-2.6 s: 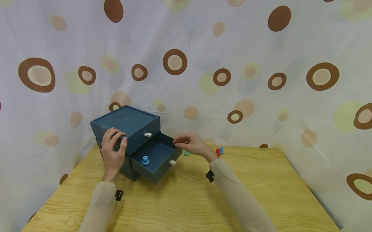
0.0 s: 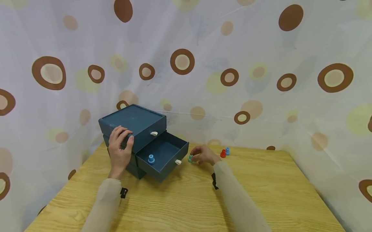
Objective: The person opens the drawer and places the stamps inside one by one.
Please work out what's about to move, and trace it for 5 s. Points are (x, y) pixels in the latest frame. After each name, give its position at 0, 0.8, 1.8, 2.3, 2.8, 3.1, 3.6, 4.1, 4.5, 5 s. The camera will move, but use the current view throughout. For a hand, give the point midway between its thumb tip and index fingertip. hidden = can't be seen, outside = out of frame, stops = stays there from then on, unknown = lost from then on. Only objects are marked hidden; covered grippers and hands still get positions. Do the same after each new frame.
green stamp: (191, 159) (193, 160) (191, 146) (191, 140) (182, 139) (175, 140) (170, 140) (165, 142) (162, 146) (161, 150)
right hand: (196, 155) (196, 155) (195, 142) (195, 137) (186, 135) (181, 136) (175, 137) (170, 137) (167, 142) (165, 146)

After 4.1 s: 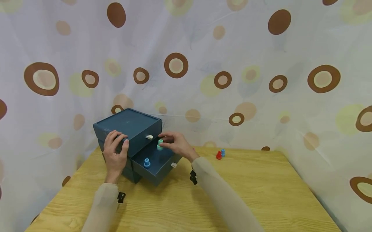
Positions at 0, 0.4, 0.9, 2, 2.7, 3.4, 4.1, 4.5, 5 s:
green stamp: (160, 145) (157, 149) (156, 153) (156, 157) stops
right hand: (165, 140) (162, 145) (161, 149) (161, 147) (167, 145) (178, 139) (191, 140) (196, 145) (196, 146)

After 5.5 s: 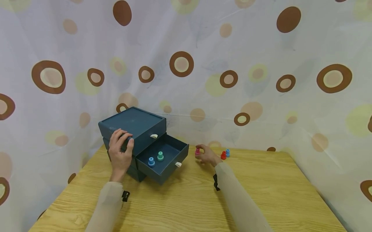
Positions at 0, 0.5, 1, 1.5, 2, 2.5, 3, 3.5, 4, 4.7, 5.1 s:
pink stamp: (198, 152) (195, 155) (196, 160) (195, 161) (194, 151) (194, 143) (192, 138) (187, 138) (180, 138) (173, 142) (170, 144)
right hand: (200, 150) (199, 153) (198, 157) (199, 156) (198, 147) (198, 140) (195, 134) (191, 134) (183, 135) (177, 139) (174, 140)

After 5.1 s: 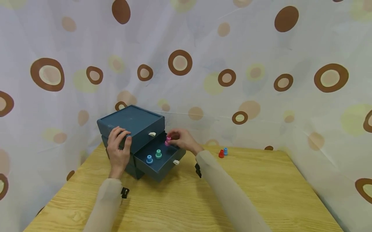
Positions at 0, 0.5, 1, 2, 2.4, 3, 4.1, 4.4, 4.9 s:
pink stamp: (168, 142) (167, 146) (167, 148) stops
right hand: (172, 139) (171, 143) (171, 144) (173, 142) (176, 142) (181, 144) (185, 158) (183, 162) (181, 162)

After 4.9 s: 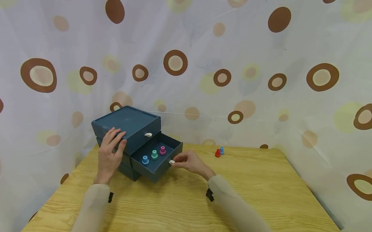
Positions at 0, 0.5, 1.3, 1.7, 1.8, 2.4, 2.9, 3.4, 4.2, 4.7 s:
dark blue drawer with white handle: (157, 157) (153, 155) (149, 153) (147, 151) stops
dark blue drawer with white handle: (137, 176) (137, 176) (137, 176) (137, 176) (137, 176) (137, 176) (137, 176) (144, 162) (151, 164) (155, 166)
right hand: (177, 162) (171, 158) (161, 152) (158, 150) (158, 150) (158, 150) (162, 160) (157, 162) (161, 163) (166, 167)

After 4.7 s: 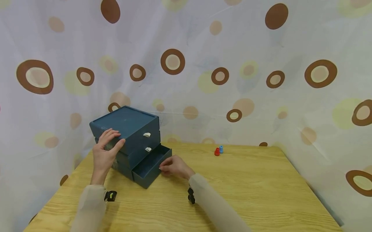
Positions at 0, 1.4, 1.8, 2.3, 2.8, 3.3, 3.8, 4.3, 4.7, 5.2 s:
right hand: (165, 166) (175, 171) (177, 172) (181, 171) (194, 163) (206, 155) (217, 151) (219, 150) stops

